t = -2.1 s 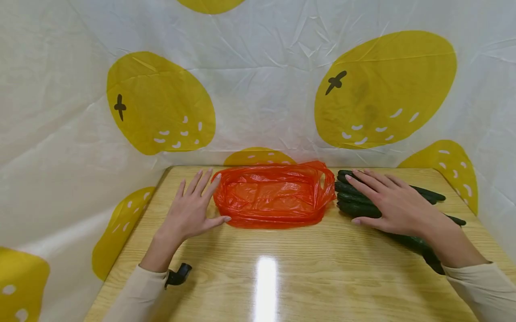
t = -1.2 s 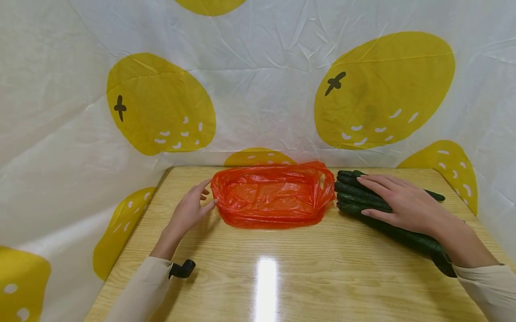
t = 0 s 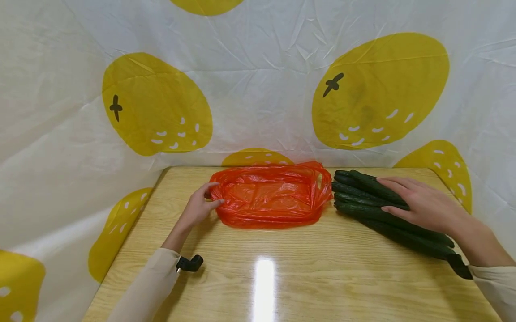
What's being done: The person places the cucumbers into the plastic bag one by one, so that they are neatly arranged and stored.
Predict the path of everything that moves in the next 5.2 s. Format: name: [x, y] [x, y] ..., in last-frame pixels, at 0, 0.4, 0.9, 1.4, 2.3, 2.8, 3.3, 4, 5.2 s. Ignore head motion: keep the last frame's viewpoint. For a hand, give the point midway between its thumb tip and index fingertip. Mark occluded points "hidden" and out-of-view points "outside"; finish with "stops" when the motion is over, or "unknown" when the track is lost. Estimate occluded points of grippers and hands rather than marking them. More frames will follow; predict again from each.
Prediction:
right hand: [388, 198] [392, 196] [395, 194] [394, 195] [394, 198] [394, 195] [393, 194] [394, 195] [400, 193]

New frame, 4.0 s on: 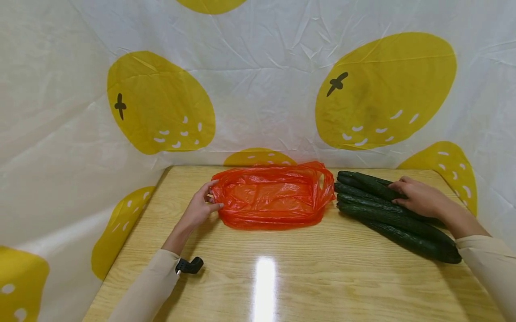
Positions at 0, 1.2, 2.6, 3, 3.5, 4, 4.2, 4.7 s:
slender dark green cucumber: [397, 194] [406, 196] [388, 185] [377, 185] [361, 179] [344, 175] [340, 174] [323, 169]
right hand: [398, 197] [404, 194] [386, 183] [374, 182] [358, 178] [343, 175] [338, 174] [322, 169]

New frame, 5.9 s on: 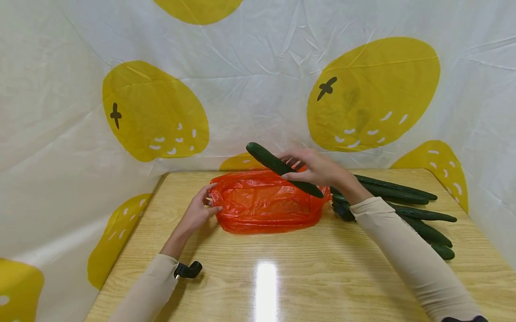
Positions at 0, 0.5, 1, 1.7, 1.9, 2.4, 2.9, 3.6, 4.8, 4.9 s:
slender dark green cucumber: [285, 170] [280, 178] [276, 183] [275, 189] [275, 191] [273, 195] [272, 198] [270, 204] [268, 212] [268, 213]
right hand: [285, 170] [280, 177] [277, 182] [274, 188] [274, 190] [270, 195] [269, 198] [266, 205] [267, 214] [267, 214]

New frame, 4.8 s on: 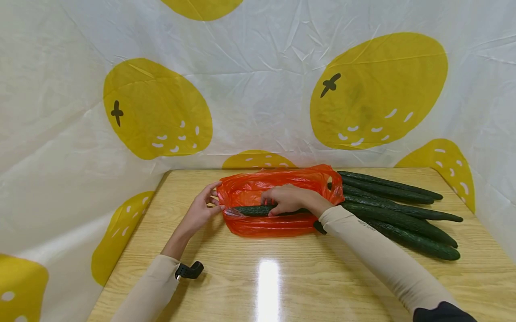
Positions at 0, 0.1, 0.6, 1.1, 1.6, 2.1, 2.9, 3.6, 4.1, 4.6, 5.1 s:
right hand: [269, 212] [269, 213] [283, 216] [281, 215] [287, 212] [305, 208] [334, 202] [361, 202] [377, 207] [386, 212] [387, 215]

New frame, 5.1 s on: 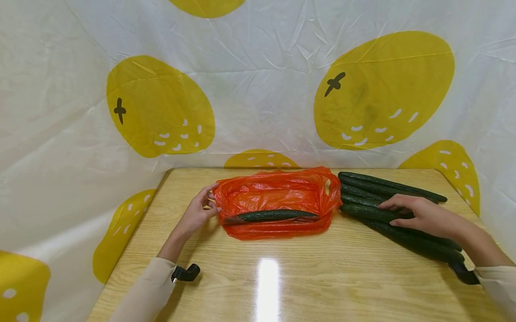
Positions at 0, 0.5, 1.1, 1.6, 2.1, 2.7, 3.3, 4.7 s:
thick curved green cucumber: [401, 220] [401, 219] [401, 220] [401, 217] [399, 211] [393, 204] [386, 199] [355, 185]
right hand: [391, 217] [388, 219] [391, 220] [394, 215] [394, 210] [387, 202] [380, 198] [349, 186]

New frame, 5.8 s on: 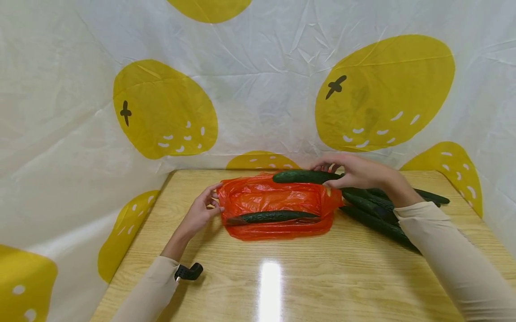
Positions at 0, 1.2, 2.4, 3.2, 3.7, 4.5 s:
thick curved green cucumber: [327, 179] [304, 174] [287, 166] [285, 180] [285, 187] [280, 193]
right hand: [322, 178] [304, 172] [291, 166] [286, 180] [283, 186] [275, 193]

